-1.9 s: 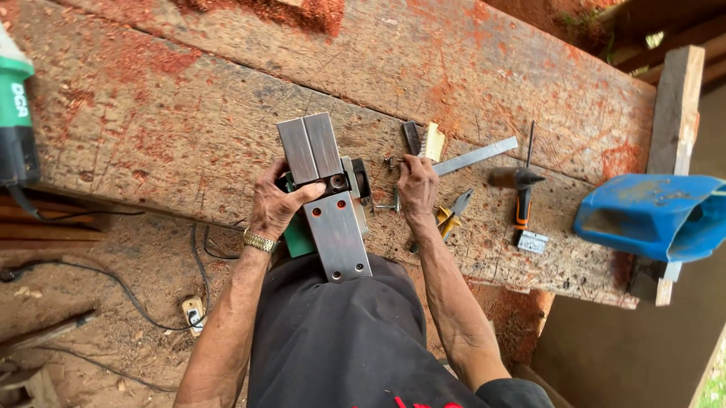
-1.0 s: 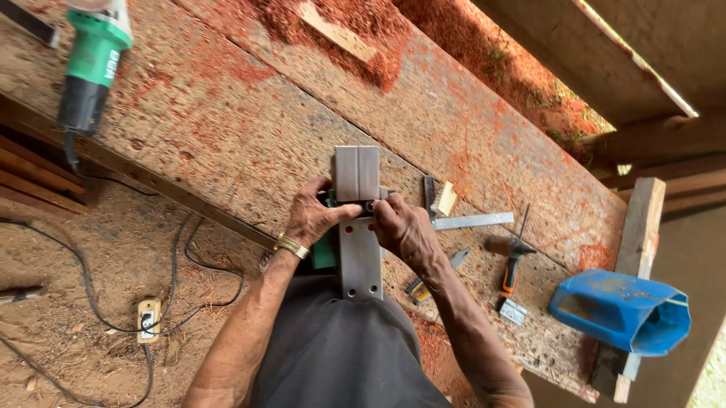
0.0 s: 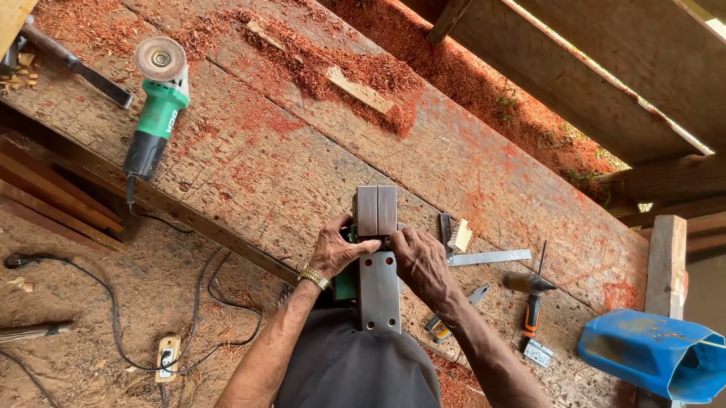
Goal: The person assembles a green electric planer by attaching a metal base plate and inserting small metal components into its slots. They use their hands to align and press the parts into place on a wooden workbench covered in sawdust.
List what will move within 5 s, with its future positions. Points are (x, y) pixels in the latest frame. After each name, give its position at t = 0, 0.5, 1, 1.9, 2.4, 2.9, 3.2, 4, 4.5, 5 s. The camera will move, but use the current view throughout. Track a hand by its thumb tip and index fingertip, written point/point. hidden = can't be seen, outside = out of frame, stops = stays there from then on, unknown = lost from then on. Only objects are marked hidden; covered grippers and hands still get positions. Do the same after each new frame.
right hand: (395, 249)/(396, 244) (380, 249)/(392, 227) (382, 242)/(397, 241) (383, 252)/(391, 241) (381, 249)/(397, 247) (386, 261)/(397, 244) (384, 262)/(399, 244) (384, 248)/(400, 246) (387, 244)/(398, 240) (386, 244)/(397, 241)

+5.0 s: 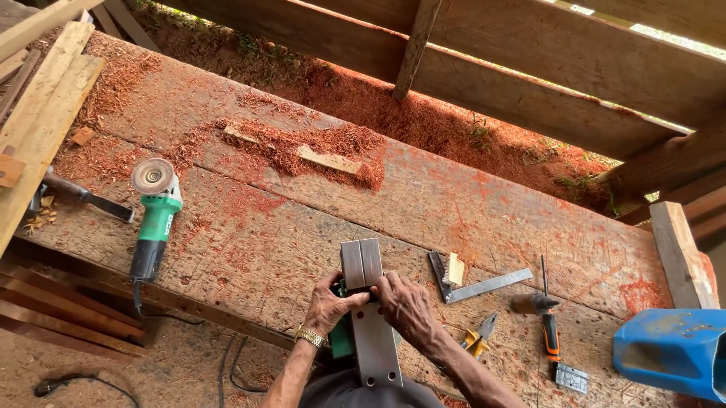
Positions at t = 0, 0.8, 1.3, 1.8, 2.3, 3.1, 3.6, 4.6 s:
left hand: (367, 297)/(357, 277) (368, 301)/(355, 281) (369, 303)/(355, 281) (368, 301)/(354, 280) (367, 301)/(353, 280) (367, 299)/(354, 278) (364, 299)/(353, 277) (348, 301)/(340, 273)
right hand: (375, 293)/(386, 287) (378, 301)/(381, 289) (377, 298)/(383, 291) (378, 296)/(382, 288) (381, 294)/(382, 287) (381, 293)/(381, 286) (435, 282)/(441, 273) (361, 298)/(357, 288)

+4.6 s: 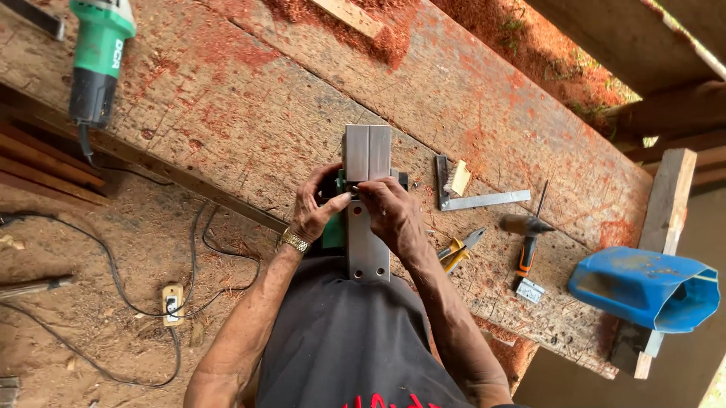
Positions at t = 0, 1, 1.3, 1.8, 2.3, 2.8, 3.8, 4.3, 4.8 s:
right hand: (363, 196)/(362, 185) (347, 192)/(355, 188) (337, 183)/(361, 187) (341, 187)/(352, 184) (351, 203)/(353, 187) (339, 191)/(364, 202) (346, 191)/(353, 186) (337, 191)/(354, 183) (342, 186)/(356, 186)

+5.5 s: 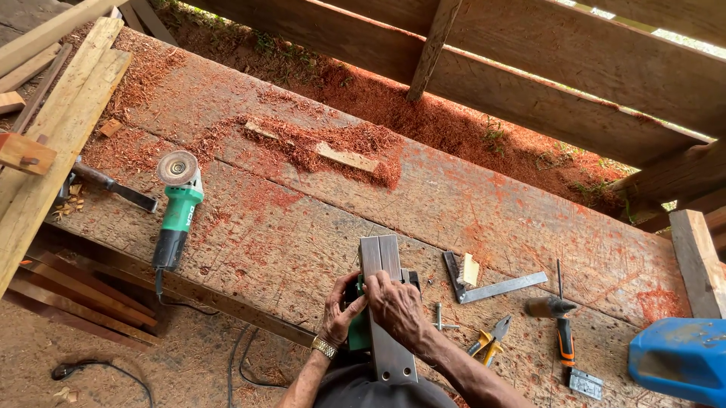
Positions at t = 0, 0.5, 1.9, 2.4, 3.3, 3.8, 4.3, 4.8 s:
right hand: (367, 289)/(375, 285) (365, 290)/(376, 287) (371, 306)/(370, 291) stops

